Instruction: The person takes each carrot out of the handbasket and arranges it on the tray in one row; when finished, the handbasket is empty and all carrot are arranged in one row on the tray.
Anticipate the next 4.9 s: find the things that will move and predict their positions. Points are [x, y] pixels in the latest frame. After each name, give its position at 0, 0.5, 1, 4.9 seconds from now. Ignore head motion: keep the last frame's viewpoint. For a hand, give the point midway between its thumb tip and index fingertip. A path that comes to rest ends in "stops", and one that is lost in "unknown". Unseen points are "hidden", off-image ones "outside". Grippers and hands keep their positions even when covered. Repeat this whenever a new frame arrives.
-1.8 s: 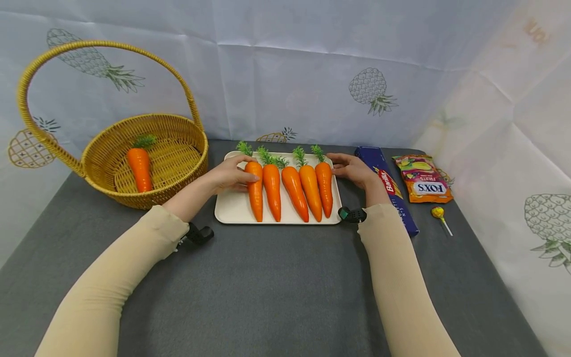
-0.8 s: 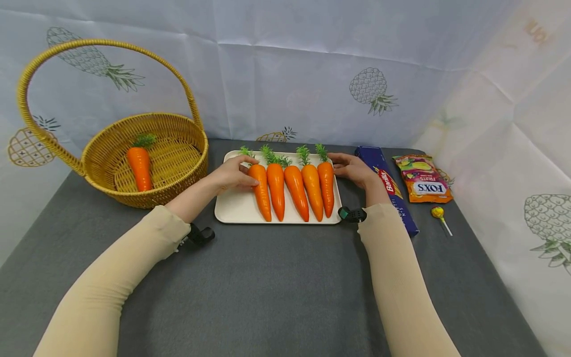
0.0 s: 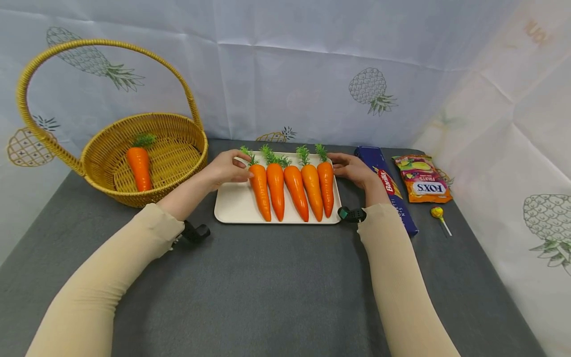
left hand: [250, 166] [246, 154] [223, 130] unknown

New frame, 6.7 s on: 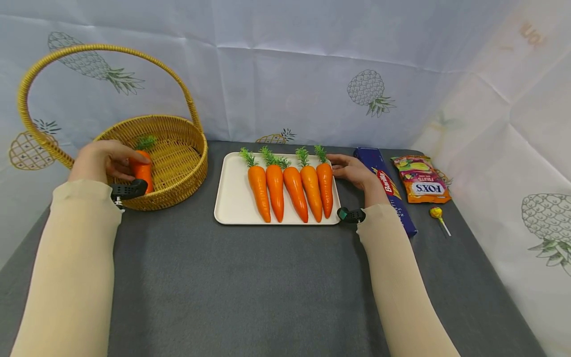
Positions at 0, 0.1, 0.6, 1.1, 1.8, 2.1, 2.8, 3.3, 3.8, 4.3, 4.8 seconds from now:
orange toy carrot with green leaves: [143, 171] [143, 170] [143, 170] [141, 149] [160, 133] [178, 135] [207, 150] [220, 162] [232, 175] [238, 185] [240, 187]
left hand: [144, 161] [144, 162] [142, 161] [138, 134] [156, 114] [174, 113] [203, 127] [215, 139] [229, 154] [236, 164] [238, 170]

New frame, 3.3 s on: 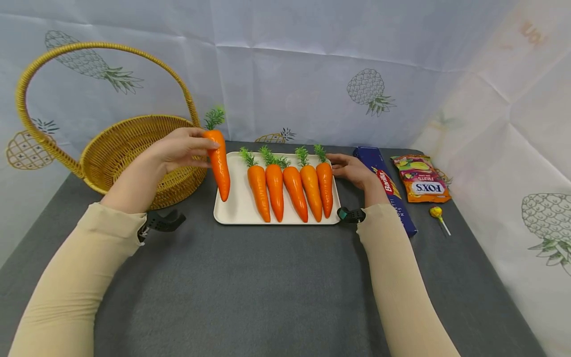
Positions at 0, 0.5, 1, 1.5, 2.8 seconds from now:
orange toy carrot with green leaves: [219, 162] [232, 175] [238, 184] stops
left hand: [215, 138] [229, 154] [236, 163] [237, 169] [238, 179]

